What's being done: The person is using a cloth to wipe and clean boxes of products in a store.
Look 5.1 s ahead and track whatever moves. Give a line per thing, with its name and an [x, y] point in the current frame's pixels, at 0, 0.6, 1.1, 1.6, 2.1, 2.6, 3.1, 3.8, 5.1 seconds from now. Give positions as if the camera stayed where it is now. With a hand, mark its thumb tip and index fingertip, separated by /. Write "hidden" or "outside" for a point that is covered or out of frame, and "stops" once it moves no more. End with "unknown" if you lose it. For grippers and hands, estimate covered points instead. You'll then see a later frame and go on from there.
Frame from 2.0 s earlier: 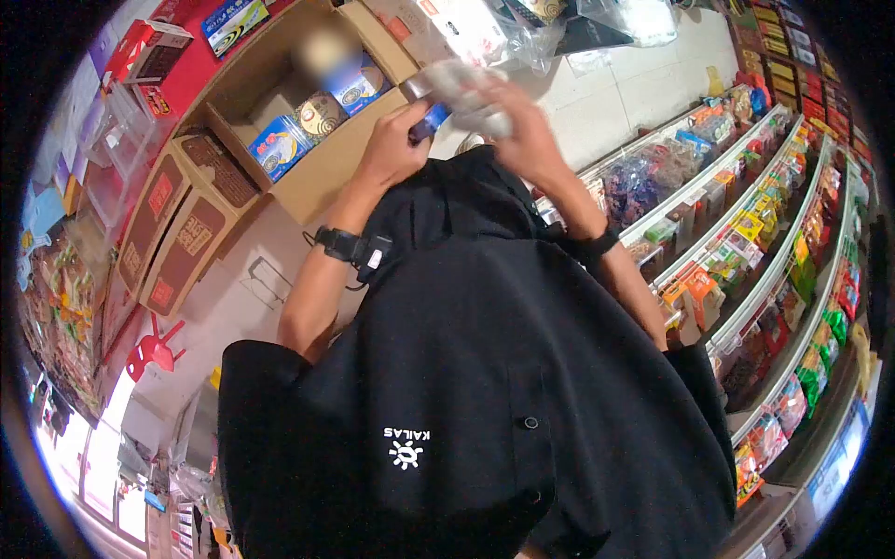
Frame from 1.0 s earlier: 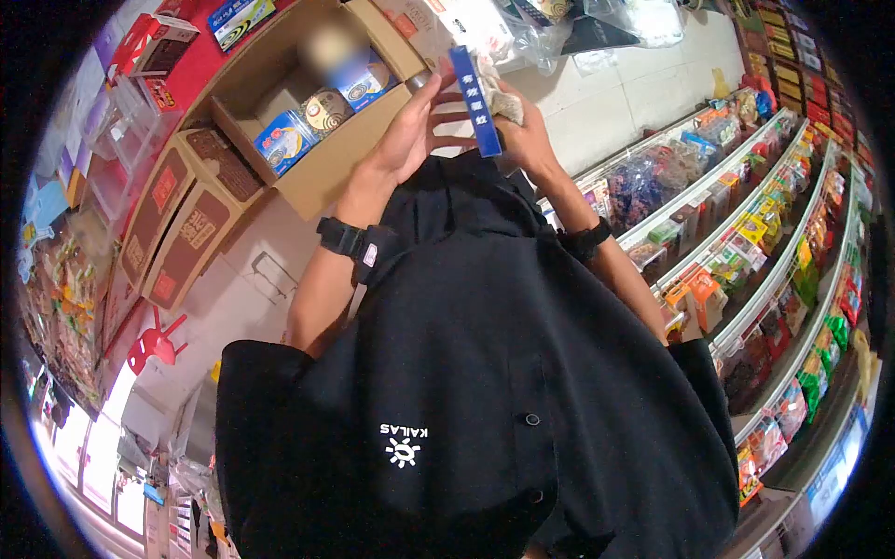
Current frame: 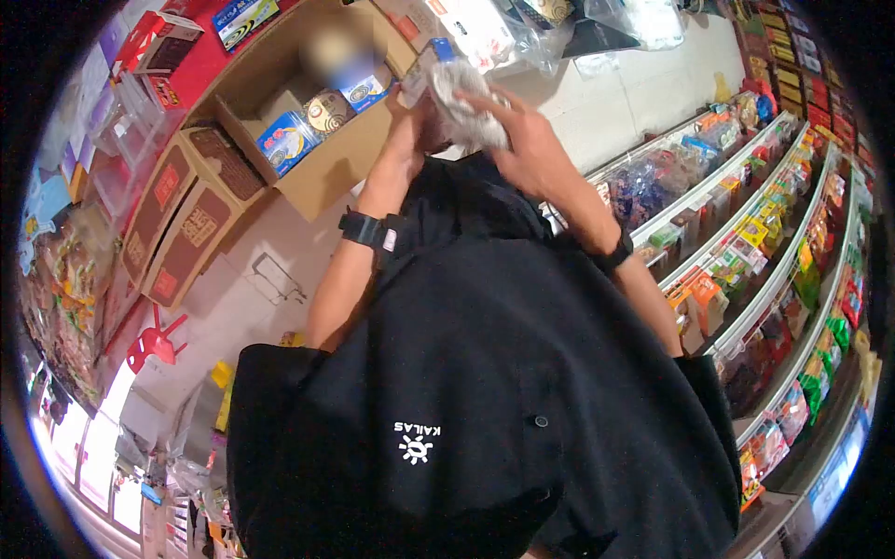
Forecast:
grey-white cleaning cloth: [468, 105] [524, 134] [490, 74] [421, 86] [415, 136] [564, 152] [540, 163] [568, 141] [592, 151]
patterned mosquito coil box: [431, 87] [463, 75] [433, 98] [415, 126] [383, 105] [296, 100] [318, 102] [324, 107] [335, 106]
left hand: [446, 91]/[420, 80] [418, 71]/[404, 46] [366, 71]/[424, 54] [376, 83]/[428, 69] [346, 88]/[392, 74] [300, 77]/[273, 92] [321, 91]/[297, 81] [317, 105]/[307, 89] [341, 86]/[332, 93]
right hand: [490, 128]/[464, 80] [531, 103]/[529, 85] [499, 110]/[495, 68] [445, 117]/[421, 79] [444, 143]/[407, 113] [571, 162]/[560, 140] [551, 175]/[541, 156] [577, 150]/[567, 139] [601, 162]/[594, 152]

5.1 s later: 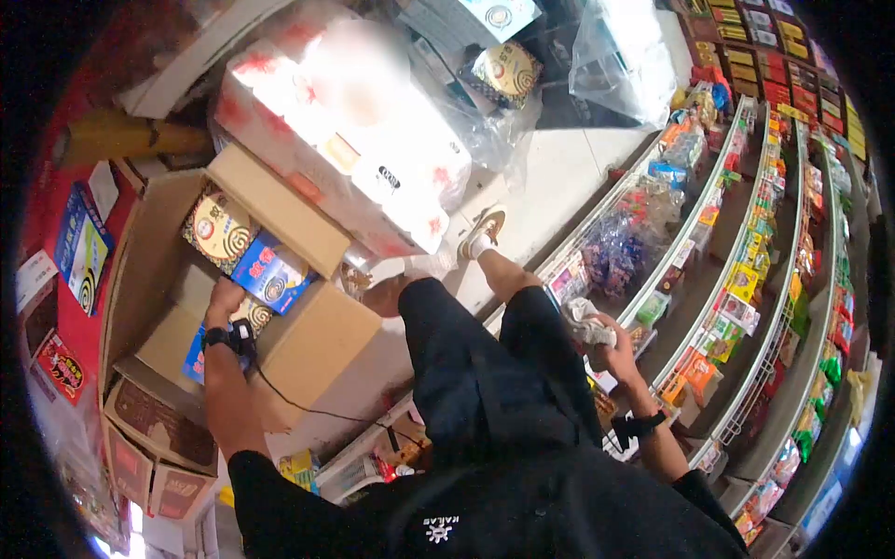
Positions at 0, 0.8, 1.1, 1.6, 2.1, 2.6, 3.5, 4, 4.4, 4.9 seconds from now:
grey-white cleaning cloth: [589, 326] [565, 340] [580, 294] [653, 232] [642, 289] [515, 491] [548, 471] [545, 470] [501, 518] [520, 515]
patterned mosquito coil box: [505, 73] [505, 73] [505, 73] [521, 92] [617, 321] [495, 500] [443, 541] [464, 518] [471, 536] [486, 543]
left hand: [250, 275]/[242, 281] [210, 295]/[203, 283] [504, 126]/[486, 118] [511, 92]/[498, 94] [590, 268]/[595, 226] [391, 507]/[488, 438] [343, 556]/[404, 493] [457, 537]/[374, 505] [487, 509]/[469, 527] [492, 513]/[473, 556]
right hand: [600, 342]/[591, 327] [577, 351]/[566, 329] [596, 309]/[587, 289] [664, 257]/[657, 236] [634, 328]/[643, 292] [529, 488]/[490, 521] [544, 479]/[529, 484] [522, 485]/[522, 449] [513, 521]/[508, 510] [523, 525]/[512, 508]

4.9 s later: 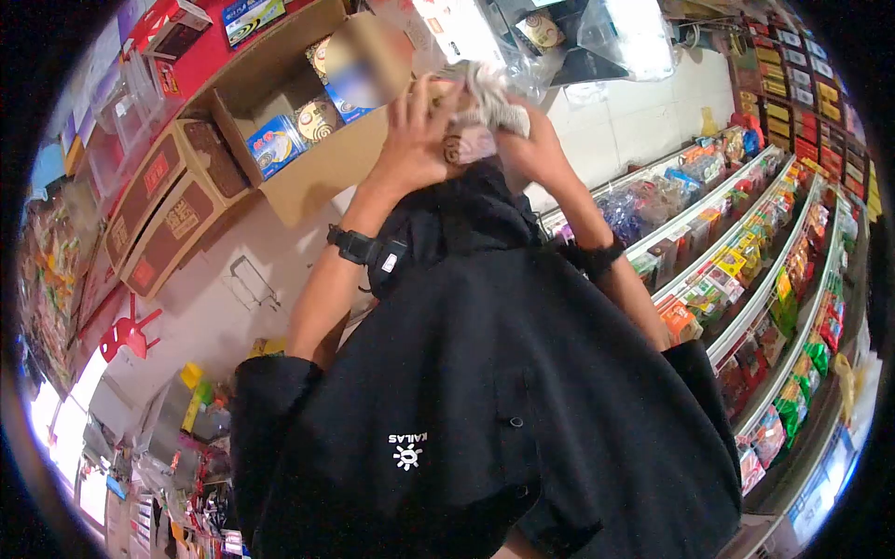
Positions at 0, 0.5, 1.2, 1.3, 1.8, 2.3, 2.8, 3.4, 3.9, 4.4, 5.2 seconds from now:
grey-white cleaning cloth: [489, 101] [516, 121] [475, 99] [434, 99] [430, 152] [430, 153] [478, 133] [477, 117] [490, 118] [455, 128] [503, 144]
patterned mosquito coil box: [461, 129] [469, 126] [431, 111] [424, 117] [416, 107] [420, 107] [434, 125] [459, 137] [418, 121] [410, 119] [410, 127]
left hand: [468, 155]/[458, 80] [474, 156]/[470, 80] [399, 77]/[446, 73] [437, 92]/[455, 78] [400, 88]/[444, 90] [393, 88]/[435, 91] [462, 167]/[413, 81] [478, 180]/[442, 81] [364, 90]/[404, 94] [370, 99]/[430, 90] [383, 88]/[383, 101]
right hand: [490, 130]/[485, 96] [504, 137]/[508, 102] [494, 126]/[477, 75] [462, 128]/[431, 75] [459, 184]/[419, 139] [456, 170]/[428, 140] [500, 149]/[465, 109] [491, 129]/[457, 95] [502, 136]/[487, 99] [466, 154]/[447, 122] [508, 168]/[499, 126]

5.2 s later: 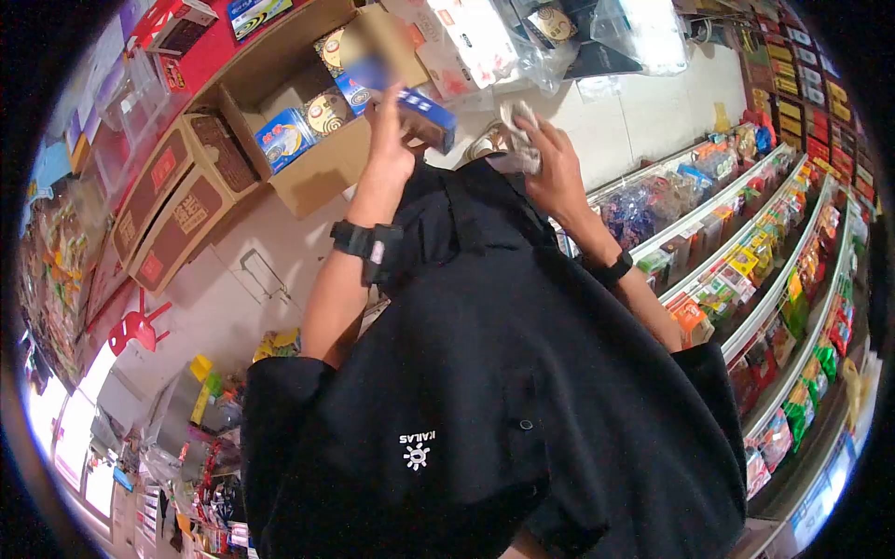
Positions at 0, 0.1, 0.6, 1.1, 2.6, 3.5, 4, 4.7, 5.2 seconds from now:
grey-white cleaning cloth: [517, 137] [495, 124] [515, 145] [461, 91] [521, 153] [572, 206] [575, 186] [618, 164] [606, 145]
patterned mosquito coil box: [422, 119] [436, 115] [451, 109] [441, 118] [365, 112] [314, 94] [325, 107] [324, 122] [323, 112]
left hand: [394, 78]/[394, 93] [430, 86]/[394, 95] [377, 91]/[433, 82] [402, 84]/[453, 76] [322, 98]/[356, 85] [326, 71]/[294, 73] [320, 103]/[318, 90] [319, 109]/[313, 100] [416, 45]/[417, 38]
right hand: [523, 162]/[514, 118] [506, 153]/[500, 102] [502, 118]/[494, 104] [475, 121]/[453, 69] [538, 168]/[510, 143] [574, 219]/[570, 194] [583, 199]/[571, 173] [623, 175]/[615, 154] [612, 158]/[604, 138]

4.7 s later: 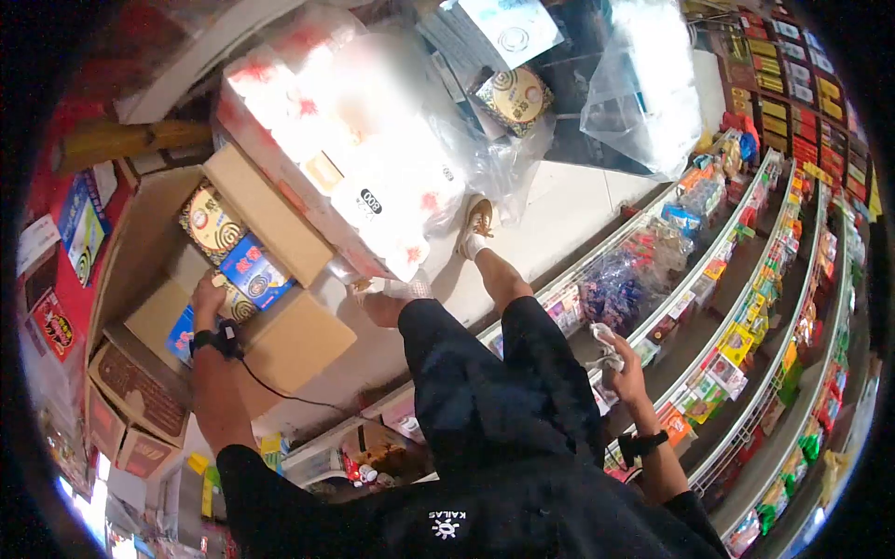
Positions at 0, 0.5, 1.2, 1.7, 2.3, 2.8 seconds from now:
grey-white cleaning cloth: [606, 349] [593, 324] [639, 310] [622, 301] [528, 496] outside
patterned mosquito coil box: [513, 96] [513, 96] [498, 103] [576, 278] [441, 530] outside
left hand: [223, 283]/[215, 266] [290, 245]/[288, 231] [484, 105]/[456, 105] [563, 318]/[549, 281] outside/[447, 526] outside
right hand: [610, 364]/[603, 335] [599, 343]/[591, 314] [644, 325]/[639, 301] [625, 316]/[626, 284] [501, 520]/[511, 472] outside

